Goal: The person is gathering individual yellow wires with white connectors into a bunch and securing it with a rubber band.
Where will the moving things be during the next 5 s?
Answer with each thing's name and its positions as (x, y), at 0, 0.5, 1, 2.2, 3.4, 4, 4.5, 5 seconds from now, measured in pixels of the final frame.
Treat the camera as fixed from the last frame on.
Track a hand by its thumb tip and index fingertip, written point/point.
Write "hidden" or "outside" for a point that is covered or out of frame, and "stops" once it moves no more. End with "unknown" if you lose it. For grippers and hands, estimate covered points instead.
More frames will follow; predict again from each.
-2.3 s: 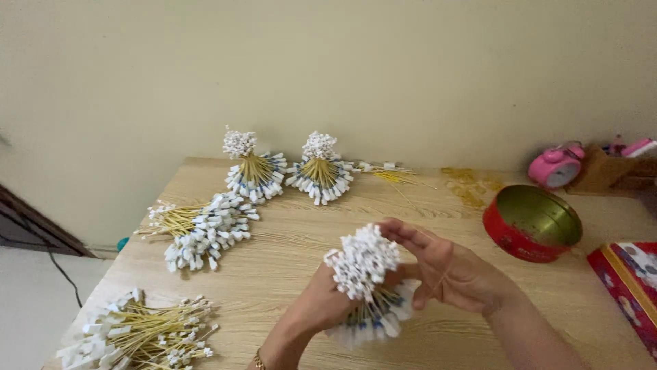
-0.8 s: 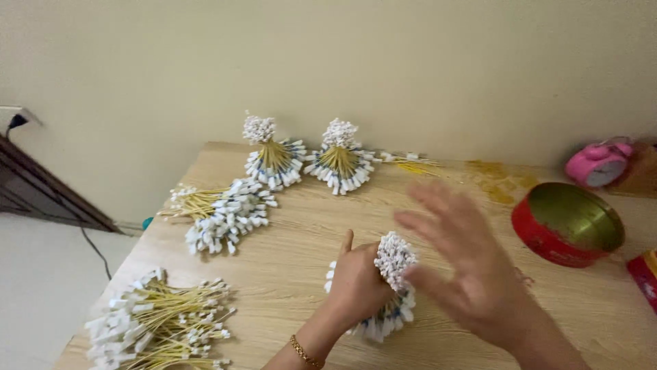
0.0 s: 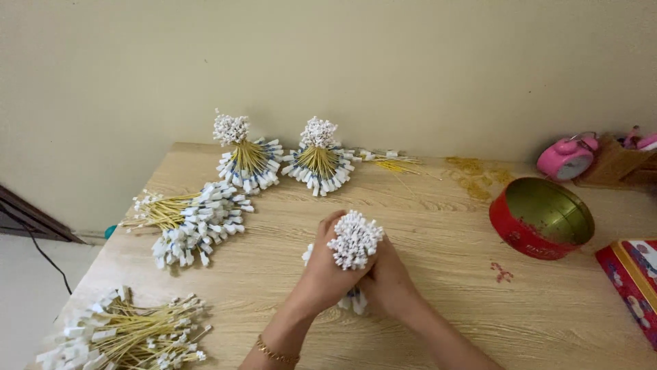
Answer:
tied bunch of yellow wires with white and blue connectors: (348, 259) (386, 170) (395, 161) stops
loose bunch of yellow wires with white and blue connectors: (193, 221) (193, 221) (193, 221) (263, 248) (387, 245) (383, 242) stops
left hand: (375, 258)/(360, 221) (270, 350)/(243, 306) (255, 349)/(238, 314) (230, 258)/(233, 233) (334, 250)/(331, 242) (324, 246)/(322, 239) (324, 239)/(325, 237) (358, 283)/(355, 274)
right hand: (353, 269)/(351, 236) (377, 171)/(388, 160) (382, 252)/(396, 214) (440, 311)/(443, 297) (524, 283)/(528, 284) (507, 292)/(502, 286) (481, 299)/(475, 292) (387, 292)/(389, 282)

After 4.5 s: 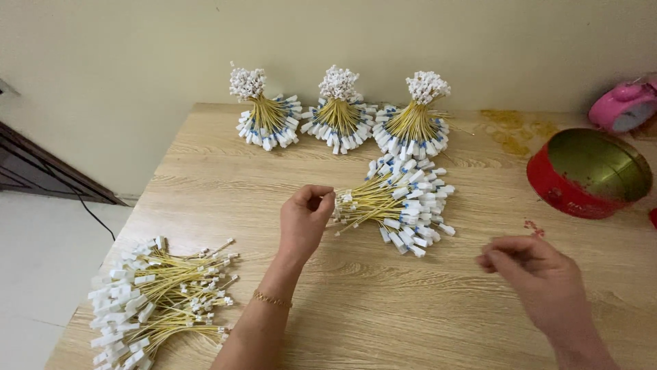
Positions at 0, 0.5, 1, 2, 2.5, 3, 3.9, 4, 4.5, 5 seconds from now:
single yellow wire with white connectors: hidden (378, 239) (382, 246) (379, 255) (377, 255) (365, 267) (376, 261) (377, 261) (383, 258) (393, 261)
left hand: (331, 196)/(333, 195) (363, 238)/(360, 229) (374, 248)/(371, 241) (368, 254)/(365, 242) (367, 254)/(364, 239) (359, 267)/(361, 256) (324, 208)/(321, 203) (323, 216)/(322, 210) (349, 254)/(351, 245) (362, 254)/(364, 245)
right hand: (497, 256)/(492, 249) (388, 245)/(391, 235) (388, 254)/(388, 245) (388, 263)/(387, 254) (386, 262)/(381, 254) (371, 273)/(368, 270) (530, 231)/(539, 232) (523, 230)/(536, 230) (534, 232)/(541, 235) (527, 235)/(532, 235)

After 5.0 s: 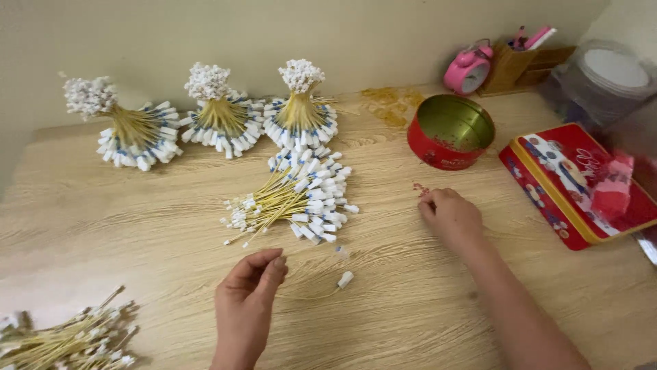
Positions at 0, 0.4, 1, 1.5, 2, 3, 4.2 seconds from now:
single yellow wire with white connectors: (311, 262) (320, 248) (298, 258) (301, 263) (300, 266) (299, 270) (296, 274)
left hand: (279, 264)/(280, 254) (286, 258)/(285, 249) (291, 263)/(282, 245) (294, 268)/(286, 246) (291, 267)/(285, 245) (290, 273)/(285, 245) (290, 279)/(280, 240)
right hand: (421, 204)/(425, 203) (367, 237)/(365, 238) (305, 259)/(302, 252) (305, 266)/(307, 262) (304, 268)/(300, 264) (307, 274)/(303, 269) (308, 275)/(297, 274)

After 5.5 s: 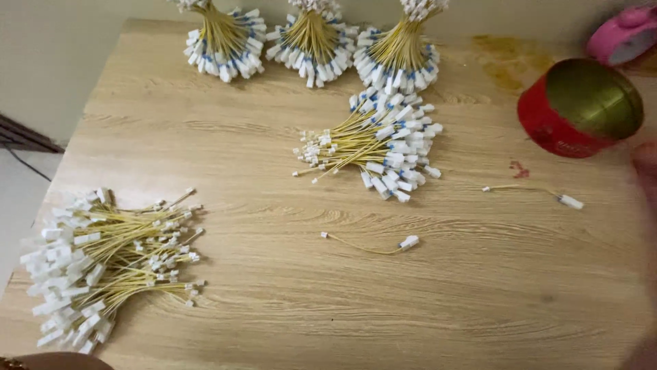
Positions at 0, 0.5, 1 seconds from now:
right hand: (587, 197)/(575, 183) (571, 286)/(545, 261) outside/(451, 343)

